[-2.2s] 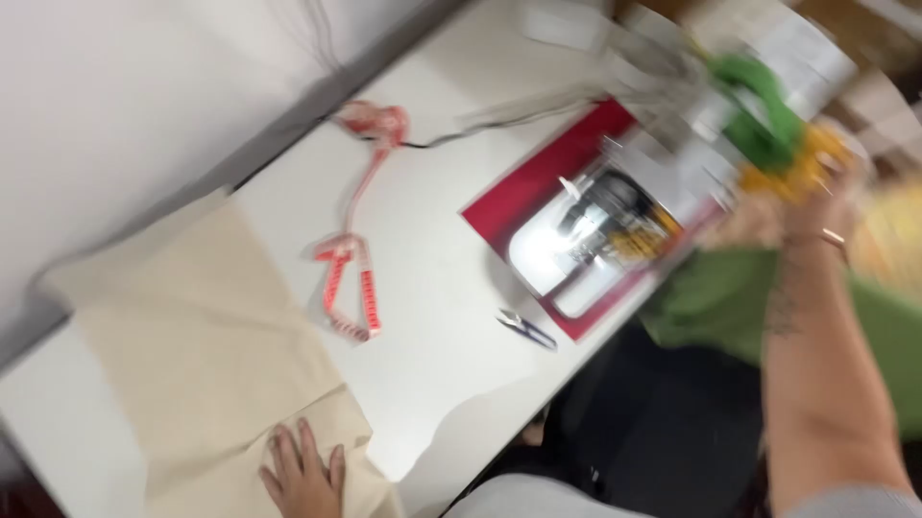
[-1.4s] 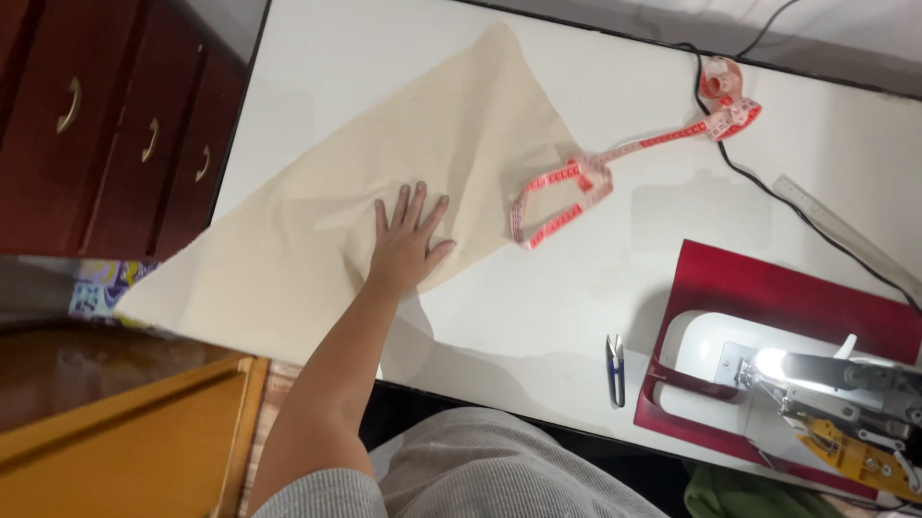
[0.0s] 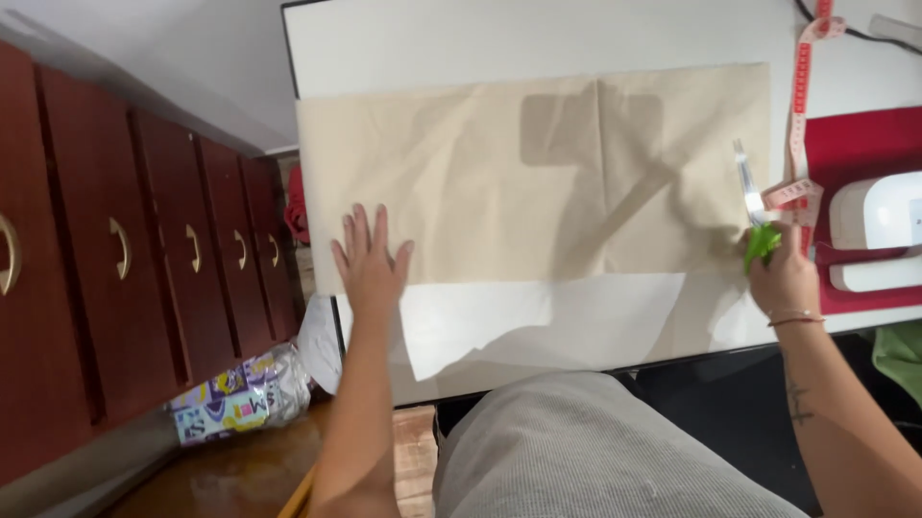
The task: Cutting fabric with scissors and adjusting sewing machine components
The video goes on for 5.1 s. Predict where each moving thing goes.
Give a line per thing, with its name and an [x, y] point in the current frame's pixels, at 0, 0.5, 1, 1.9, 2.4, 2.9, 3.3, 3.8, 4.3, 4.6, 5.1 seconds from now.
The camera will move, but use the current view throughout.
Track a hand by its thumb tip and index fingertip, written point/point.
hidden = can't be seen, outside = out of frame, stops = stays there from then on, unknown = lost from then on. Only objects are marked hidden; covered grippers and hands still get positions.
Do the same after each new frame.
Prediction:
beige fabric piece: [526, 180] [499, 158] [534, 141] [544, 142] [560, 154] [564, 154] [555, 155] [551, 160] [541, 160] [539, 159] [526, 162]
green-handled scissors: [755, 213] [699, 328] [681, 409] [720, 374] [719, 340] [722, 338] [723, 343] [733, 326] [733, 325] [733, 324] [736, 312]
left hand: [407, 237]/[379, 202] [480, 167]/[482, 123] [632, 262]/[645, 237] [704, 276]/[706, 289] [714, 293]/[699, 300] [722, 296]/[705, 299] [716, 298]/[703, 297] [718, 303]/[703, 300] [719, 308]/[703, 302] [713, 310]/[698, 303] [709, 320]/[684, 310]
right hand: [759, 249]/[771, 226] [674, 354]/[689, 331] [679, 440]/[659, 414] [719, 396]/[697, 377] [709, 359]/[691, 344] [711, 358]/[696, 345] [711, 364]/[700, 351] [726, 344]/[706, 333] [720, 343]/[707, 333] [721, 344]/[707, 334] [725, 329]/[709, 323]

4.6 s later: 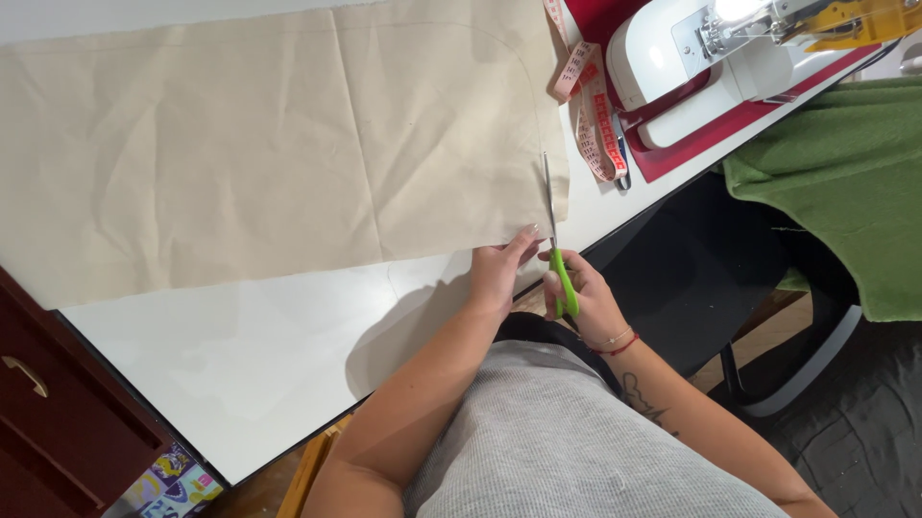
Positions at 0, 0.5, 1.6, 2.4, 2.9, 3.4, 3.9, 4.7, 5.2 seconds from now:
beige fabric piece: [281, 147] [270, 156] [269, 165] [264, 173] [265, 178] [269, 182] [270, 199] [276, 215] [282, 225]
green-handled scissors: [555, 242] [555, 228] [557, 207] [562, 188] [564, 192] [569, 202] [564, 177] [574, 194] [588, 207]
left hand: [539, 230]/[530, 224] [538, 243]/[521, 237] [544, 254]/[524, 253] [546, 273]/[522, 262] [546, 281]/[522, 268] [537, 294]/[515, 276] [543, 301]/[516, 281] [533, 319]/[521, 298] [531, 341]/[519, 322]
right hand: [545, 271]/[539, 259] [544, 253]/[539, 246] [547, 231]/[544, 227] [557, 215]/[552, 211] [555, 219]/[552, 214] [563, 229]/[559, 223] [562, 201]/[553, 201] [577, 222]/[570, 216] [595, 235]/[586, 227]

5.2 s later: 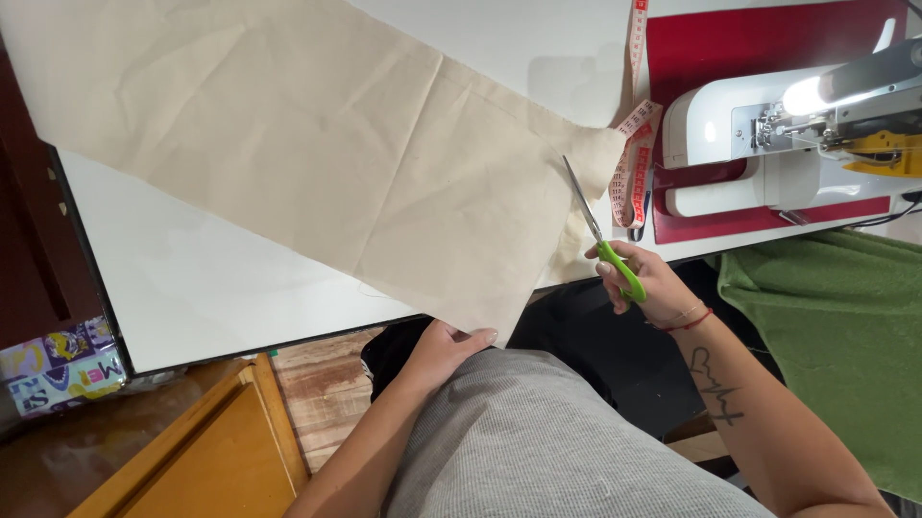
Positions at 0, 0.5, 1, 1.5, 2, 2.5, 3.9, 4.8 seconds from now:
beige fabric piece: [310, 132] [312, 143] [313, 148] [313, 151] [312, 156] [308, 159] [281, 136] [336, 218]
green-handled scissors: [599, 237] [588, 221] [581, 228] [586, 234] [590, 241] [604, 284] [531, 353] [528, 422]
left hand: [496, 343]/[489, 324] [495, 354]/[486, 331] [495, 356]/[488, 334] [490, 358]/[485, 341] [485, 363]/[481, 345] [433, 368]/[433, 382] [430, 373]/[432, 369] [450, 340]/[457, 332]
right hand: [596, 264]/[589, 257] [587, 245]/[579, 240] [580, 251]/[570, 243] [585, 258]/[576, 251] [589, 269]/[582, 260] [612, 316]/[601, 306] [525, 391]/[516, 359] [539, 449]/[517, 438]

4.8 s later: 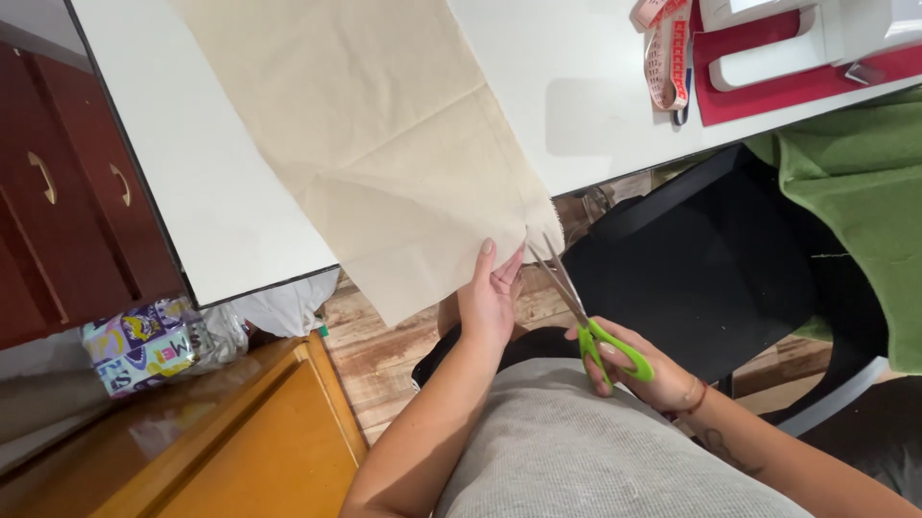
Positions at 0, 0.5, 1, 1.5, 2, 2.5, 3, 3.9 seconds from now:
beige fabric piece: [367, 122] [376, 126] [377, 138] [384, 143] [394, 160] stops
green-handled scissors: [581, 317] [543, 252] [545, 261] [548, 272] [556, 285] [562, 281] [558, 262] [553, 247]
left hand: [492, 245]/[498, 241] [504, 268]/[510, 265] [505, 270]/[527, 276] [513, 289]/[503, 275] [505, 291]/[492, 279] [527, 267]/[522, 260] [528, 274]/[504, 259] [531, 280]/[503, 265]
right hand: [596, 338]/[571, 337] [540, 282]/[527, 273] [537, 283]/[528, 276] [541, 297]/[534, 287] [551, 315]/[544, 303] [560, 311]/[550, 298] [555, 288]/[545, 278] [553, 274]/[543, 266]

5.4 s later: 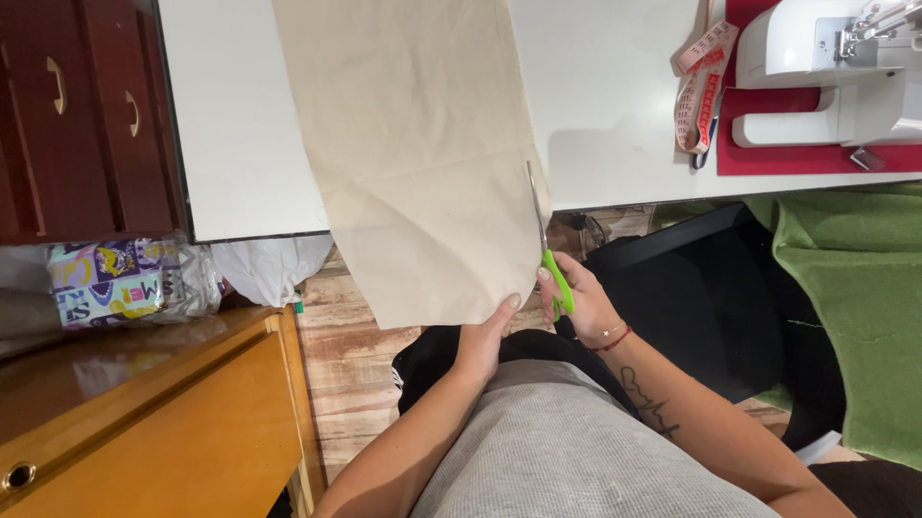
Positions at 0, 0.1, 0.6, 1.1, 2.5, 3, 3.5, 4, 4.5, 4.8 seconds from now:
beige fabric piece: [415, 137] [417, 136] [416, 136] [421, 137] [418, 131] [421, 135] [421, 131] [421, 135] [409, 98] [409, 98]
green-handled scissors: [545, 245] [546, 246] [543, 233] [542, 229] [530, 191] [532, 199] [525, 182] [525, 189] [541, 231] [534, 227]
left hand: [523, 290]/[498, 274] [524, 290]/[498, 275] [523, 302]/[497, 284] [521, 301]/[495, 282] [513, 312]/[488, 286] [509, 311]/[486, 287] [508, 316]/[485, 292] [502, 319]/[483, 297] [500, 359]/[503, 361] [436, 184]/[467, 198]
right hand: [539, 271]/[534, 262] [539, 272]/[534, 262] [535, 257]/[531, 251] [533, 252]/[529, 248] [520, 210]/[519, 209] [520, 218]/[520, 218] [515, 203]/[518, 207] [513, 209]/[516, 212] [542, 250]/[529, 242] [533, 246]/[525, 238]

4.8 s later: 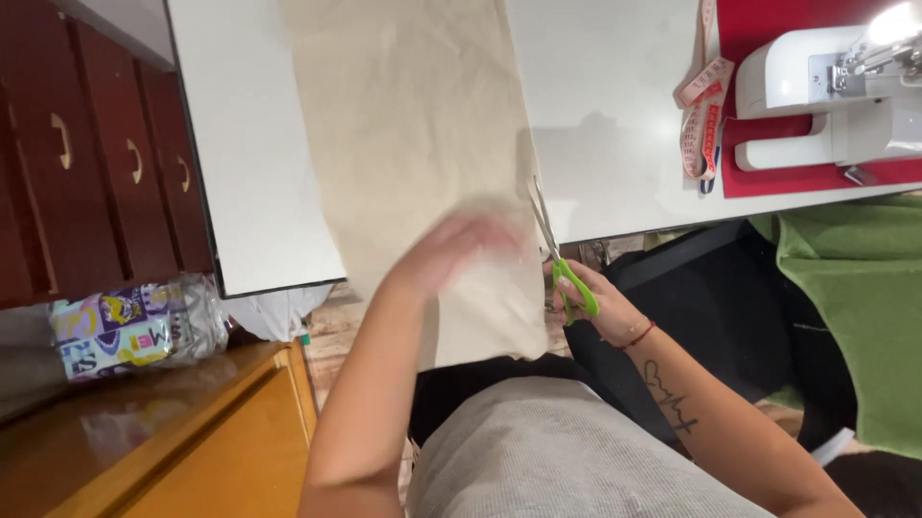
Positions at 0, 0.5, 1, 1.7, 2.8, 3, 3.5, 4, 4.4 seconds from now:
green-handled scissors: [556, 256] [540, 219] [540, 218] [539, 220] [542, 205] [543, 203] [533, 177] [536, 184] [530, 160]
left hand: [471, 229]/[500, 238] [493, 157]/[476, 105] [493, 153]/[474, 104] [493, 151]/[474, 104] stops
right hand: [559, 276]/[546, 266] [531, 243]/[532, 236] [529, 241]/[529, 237] [527, 247]/[528, 239] [528, 229]/[530, 228] [531, 226]/[531, 225] [523, 196]/[525, 203] [525, 206]/[526, 208] [519, 177]/[520, 184]

